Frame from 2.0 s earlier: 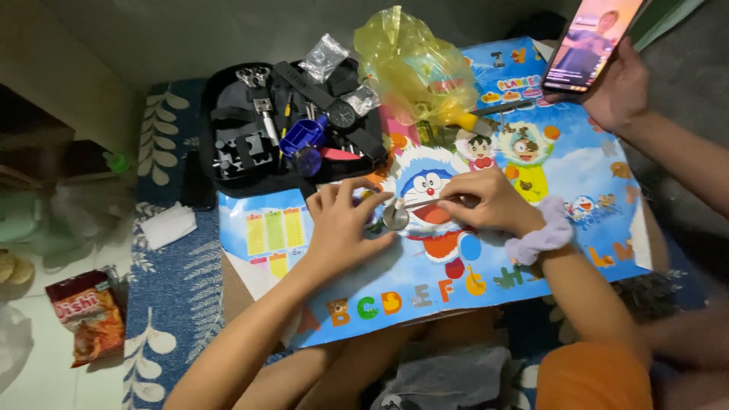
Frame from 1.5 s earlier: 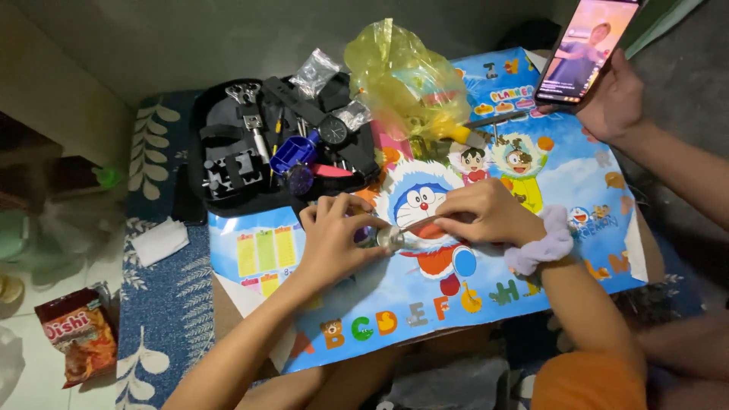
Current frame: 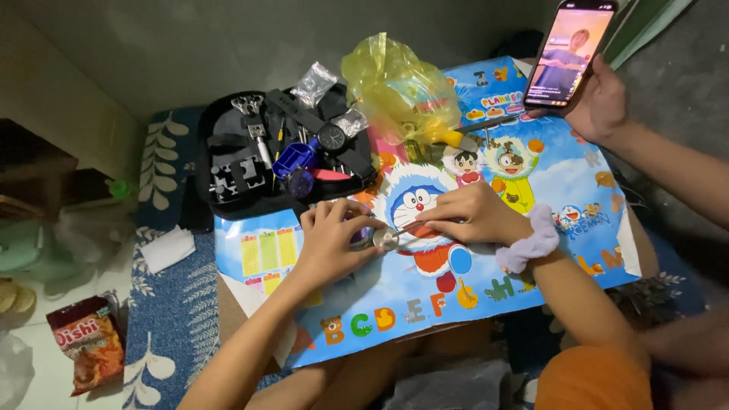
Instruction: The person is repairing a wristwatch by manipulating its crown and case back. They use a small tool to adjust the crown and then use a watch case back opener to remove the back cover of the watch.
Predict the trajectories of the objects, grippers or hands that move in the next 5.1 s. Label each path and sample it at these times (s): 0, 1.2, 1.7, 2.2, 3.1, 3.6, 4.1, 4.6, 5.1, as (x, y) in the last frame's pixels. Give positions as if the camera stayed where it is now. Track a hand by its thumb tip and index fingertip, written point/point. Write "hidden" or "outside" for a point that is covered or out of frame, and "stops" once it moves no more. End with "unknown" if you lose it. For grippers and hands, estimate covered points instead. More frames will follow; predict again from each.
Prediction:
thin metal tweezers: (415, 227) (410, 222) (410, 224) (409, 227) (410, 228) (405, 230) stops
black watch strap piece: (300, 211) (300, 211) (300, 211) (300, 211) (300, 211) (308, 233) (298, 200) (283, 200) (263, 200)
left hand: (382, 252)/(380, 227) (379, 250)/(377, 226) (380, 250)/(377, 226) (379, 250)/(377, 227) (376, 251)/(375, 226) (298, 252)/(328, 227) (291, 198)/(308, 188) (273, 177)/(286, 190) (347, 229)/(349, 213)

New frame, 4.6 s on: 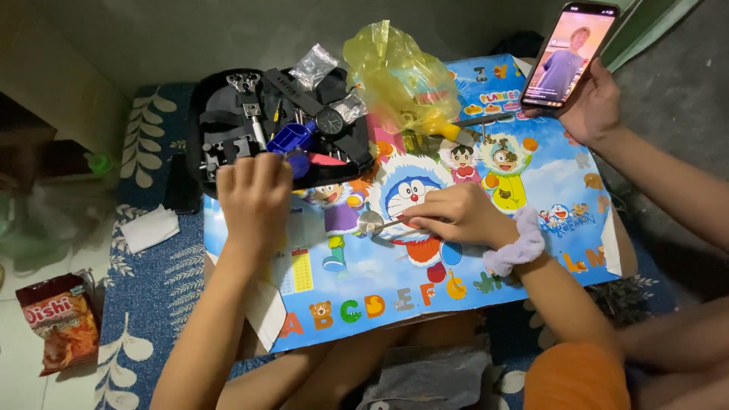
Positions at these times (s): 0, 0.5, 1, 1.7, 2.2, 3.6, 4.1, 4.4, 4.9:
thin metal tweezers: (398, 223) (398, 223) (400, 222) (401, 225) (402, 222) (399, 229) (403, 228) (398, 219) (397, 242)
black watch strap piece: (277, 180) (258, 178) stops
left hand: (269, 157)/(281, 171) (342, 215)/(345, 199) (373, 246)/(373, 217) (368, 249)/(370, 215) (368, 250)/(370, 217) (374, 253)/(371, 222) (368, 250)/(362, 227) (366, 251)/(356, 234) (367, 249)/(353, 234)
right hand: (412, 217)/(406, 214) (411, 220)/(405, 216) (413, 218)/(411, 217) (411, 219)/(417, 221) (413, 220)/(417, 218) (406, 225)/(413, 224) (411, 226)/(417, 225) (410, 219)/(417, 218) (407, 234)/(417, 236)

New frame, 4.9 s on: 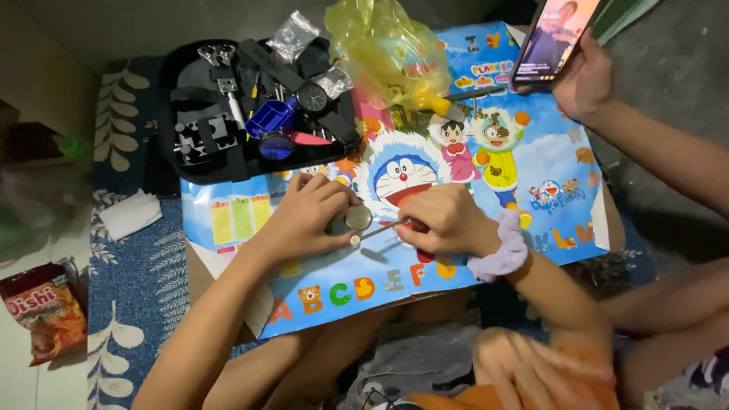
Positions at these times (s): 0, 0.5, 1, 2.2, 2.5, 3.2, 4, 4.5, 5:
thin metal tweezers: (385, 228) (412, 204) (481, 226) (355, 339) (359, 330) (382, 213) stops
left hand: (356, 236)/(340, 221) (351, 234)/(335, 219) (350, 231)/(331, 218) (346, 232)/(342, 217) (345, 231)/(338, 220) (350, 234)/(341, 211) (350, 238)/(356, 205) (350, 235)/(357, 205) (356, 236)/(358, 199)
right hand: (396, 219)/(405, 221) (424, 198)/(433, 205) (458, 211)/(462, 220) (357, 351)/(360, 346) (376, 343)/(361, 337) (400, 209)/(406, 218) (394, 217)/(403, 220) (390, 213)/(406, 218) (391, 215)/(409, 221)

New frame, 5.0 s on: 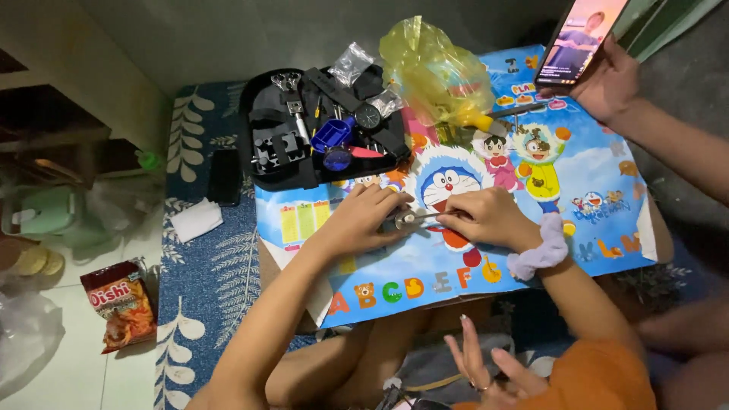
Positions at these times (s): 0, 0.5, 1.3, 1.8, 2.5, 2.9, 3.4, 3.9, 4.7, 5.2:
thin metal tweezers: (434, 215) (433, 219) (435, 225) (434, 223) (432, 218) (432, 213) (457, 218) (434, 220) (432, 219) (429, 215)
left hand: (406, 235)/(409, 201) (408, 234)/(409, 206) (403, 237)/(411, 205) (405, 236)/(412, 209) (404, 235)/(406, 217) (408, 235)/(404, 213) (405, 233)/(400, 206) (406, 232)/(395, 216) (402, 231)/(412, 201) (395, 242)/(389, 211)
right hand: (440, 217)/(457, 222) (441, 217)/(453, 220) (440, 220)/(454, 222) (441, 221)/(451, 223) (441, 217)/(450, 219) (441, 214)/(449, 215) (466, 215)/(473, 218) (439, 222)/(456, 224) (432, 193)/(457, 204) (424, 217)/(441, 207)

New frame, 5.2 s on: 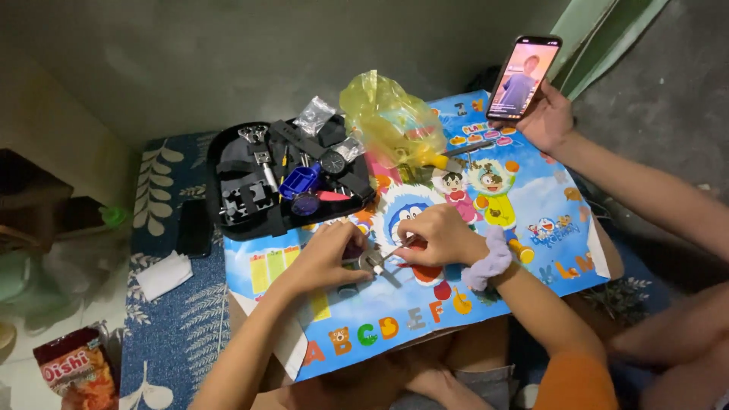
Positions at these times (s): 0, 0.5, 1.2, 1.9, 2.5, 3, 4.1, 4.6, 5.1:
thin metal tweezers: (398, 249) (390, 254) (386, 251) (393, 264) (393, 243) (502, 140) (594, 34) (473, 161) (426, 151)
left hand: (368, 278)/(360, 248) (372, 279)/(368, 247) (374, 277)/(366, 249) (373, 277)/(375, 237) (368, 277)/(366, 249) stops
right hand: (393, 252)/(409, 242) (385, 251)/(414, 248) (386, 243)/(415, 244) (396, 255)/(424, 252) (404, 254)/(405, 234) (497, 155)/(493, 149) (568, 68)/(564, 67) (463, 180)/(458, 182) (432, 169)/(426, 176)

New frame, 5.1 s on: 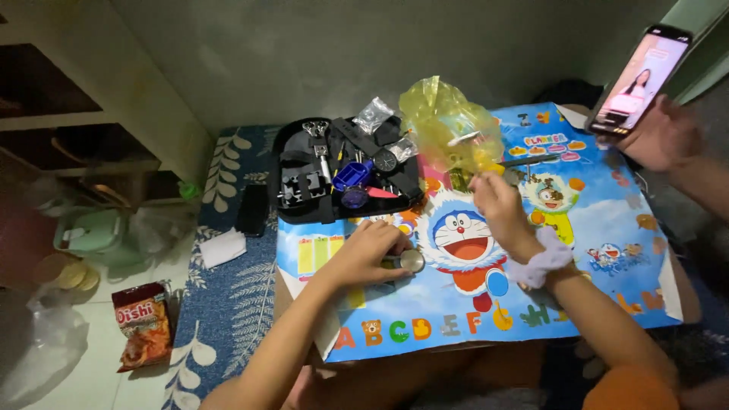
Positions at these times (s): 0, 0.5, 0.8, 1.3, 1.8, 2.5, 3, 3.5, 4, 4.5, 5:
wristwatch with round silver case: (411, 261) (393, 240) (393, 238) (399, 240) stops
thin metal tweezers: (474, 163) (423, 239) (421, 239) (423, 245) (424, 239) (423, 245) (424, 241) (426, 245) (428, 238) (430, 240) (427, 246)
left hand: (407, 275)/(396, 253) (395, 258)/(380, 230) (397, 255)/(386, 226) (401, 252)/(393, 238) (400, 251)/(381, 246) (394, 242)/(395, 236) (394, 239)/(390, 236) (399, 248)/(400, 241) (393, 239)/(397, 223) (396, 258)/(397, 237) (403, 253)/(401, 227)
right hand: (478, 182)/(471, 188) (442, 239)/(442, 241) (441, 236)/(442, 240) (444, 237)/(446, 249) (443, 238)/(456, 250) (438, 240)/(450, 246) (440, 241)/(440, 240) (440, 249)/(438, 244) (439, 246)/(443, 244) (440, 239)/(437, 234) (442, 241)/(436, 240)

